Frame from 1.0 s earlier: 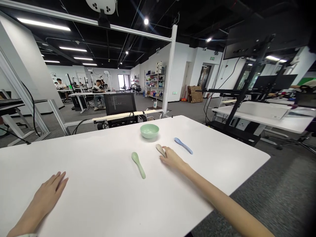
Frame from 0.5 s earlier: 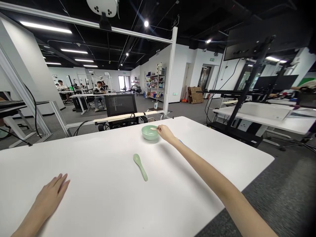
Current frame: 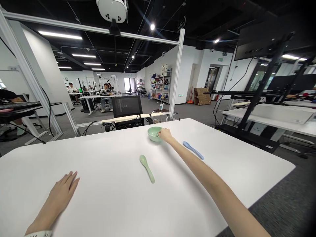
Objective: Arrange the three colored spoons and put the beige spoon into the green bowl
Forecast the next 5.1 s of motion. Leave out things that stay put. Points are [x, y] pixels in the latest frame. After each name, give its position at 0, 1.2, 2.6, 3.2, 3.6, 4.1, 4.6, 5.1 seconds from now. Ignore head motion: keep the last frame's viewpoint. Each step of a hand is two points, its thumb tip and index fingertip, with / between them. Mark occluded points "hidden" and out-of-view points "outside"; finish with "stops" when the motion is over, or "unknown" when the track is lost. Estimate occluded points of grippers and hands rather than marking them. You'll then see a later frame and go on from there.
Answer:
beige spoon: [158, 136] [161, 136] [172, 155] stops
green spoon: [147, 168] [147, 168] [147, 168] [147, 168] [147, 168] [147, 168] [153, 162] [192, 148]
blue spoon: [194, 150] [194, 150] [194, 150] [194, 150] [192, 149] [141, 168] [142, 170] [148, 167]
left hand: [76, 181]/[75, 173] [77, 181]/[75, 174] [77, 180]/[75, 174] [75, 180]/[77, 174] [83, 175]/[85, 169] [144, 159]/[144, 174] [141, 160]/[141, 173] [150, 167]/[145, 163]
right hand: [160, 132]/[160, 134] [175, 144]/[171, 142] [172, 155]/[173, 160] [179, 150]/[179, 147] [191, 149]/[191, 151] [138, 170]/[141, 173] [154, 162]/[150, 155] [192, 147]/[190, 143]

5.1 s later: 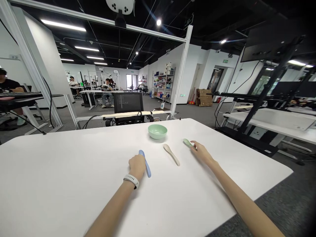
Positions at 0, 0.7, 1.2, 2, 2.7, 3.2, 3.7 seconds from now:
left hand: [149, 163]/[143, 159] [141, 159]/[143, 162] [140, 159]/[143, 162] [141, 157]/[142, 161] [88, 157]/[83, 173] [80, 163]/[73, 180] [78, 166]/[77, 165]

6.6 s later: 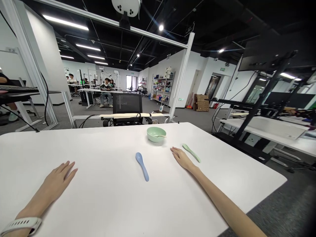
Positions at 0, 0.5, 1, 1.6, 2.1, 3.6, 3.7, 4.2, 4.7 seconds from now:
beige spoon: [159, 136] [159, 136] [159, 136] [165, 126] [194, 150] [174, 153] [178, 150] [187, 151] [187, 151]
right hand: [173, 152]/[170, 149] [174, 153]/[170, 151] [161, 132]/[160, 133] [165, 127]/[164, 128] [190, 152]/[194, 153] [171, 153]/[174, 154] [176, 150]/[178, 150] [185, 149]/[186, 152] [185, 148]/[187, 152]

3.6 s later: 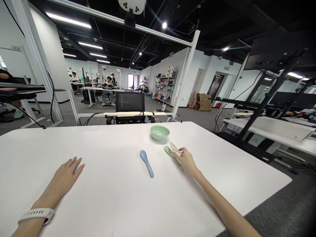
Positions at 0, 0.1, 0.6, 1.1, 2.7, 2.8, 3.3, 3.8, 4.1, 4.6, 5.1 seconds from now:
beige spoon: [178, 151] [181, 148] [190, 150] [190, 150] [192, 151] [192, 151] [192, 151] [192, 151] [191, 149] [191, 145] [165, 133]
right hand: [174, 151]/[178, 152] [179, 148]/[181, 149] [188, 147]/[190, 151] [188, 146]/[190, 151] [174, 148]/[170, 144] [173, 148]/[169, 146] [173, 149]/[169, 147] [173, 149]/[169, 147] [181, 144]/[178, 141] [191, 146]/[190, 148] [166, 131]/[167, 133]

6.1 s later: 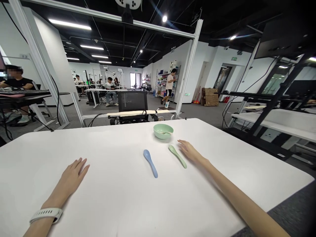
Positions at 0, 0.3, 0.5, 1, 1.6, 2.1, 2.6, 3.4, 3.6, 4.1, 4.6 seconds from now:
beige spoon: [166, 134] [166, 134] [166, 134] [168, 133] [178, 127] [196, 146] stops
green spoon: [178, 155] [178, 155] [178, 155] [178, 155] [178, 155] [178, 155] [178, 155] [149, 168] [143, 162] [149, 163] [150, 163]
blue spoon: [151, 163] [151, 163] [151, 163] [151, 163] [151, 163] [151, 163] [151, 163] [151, 163] [151, 162] [172, 153] [176, 154]
left hand: [87, 167]/[86, 160] [87, 167]/[85, 160] [87, 167]/[85, 160] [86, 167]/[85, 160] [87, 167]/[85, 160] [87, 167]/[85, 161] [87, 167]/[87, 161] [143, 164]/[145, 165] [138, 160]/[141, 157] [146, 158]/[148, 160] [146, 161]/[149, 161]
right hand: [180, 145]/[176, 141] [180, 148]/[176, 146] [180, 148]/[176, 146] [169, 129]/[169, 131] [179, 128]/[178, 126] [194, 145]/[195, 146] [191, 144]/[191, 144] [145, 166]/[145, 150] [149, 156]/[149, 149] [171, 154]/[169, 145] [177, 156]/[173, 150]

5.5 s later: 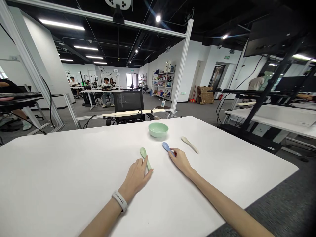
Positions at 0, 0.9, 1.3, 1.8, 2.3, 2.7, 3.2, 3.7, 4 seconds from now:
left hand: [151, 169]/[149, 157] [151, 169]/[148, 158] [152, 169]/[148, 158] [151, 168]/[148, 158] [113, 156]/[111, 147] [71, 172]/[71, 166] stops
right hand: [169, 151]/[168, 150] [168, 150]/[168, 151] [168, 150]/[168, 150] [168, 150]/[169, 151] [175, 143]/[171, 143] [172, 145]/[167, 144] [172, 146]/[168, 144] [172, 145]/[168, 144] [175, 143]/[172, 141]

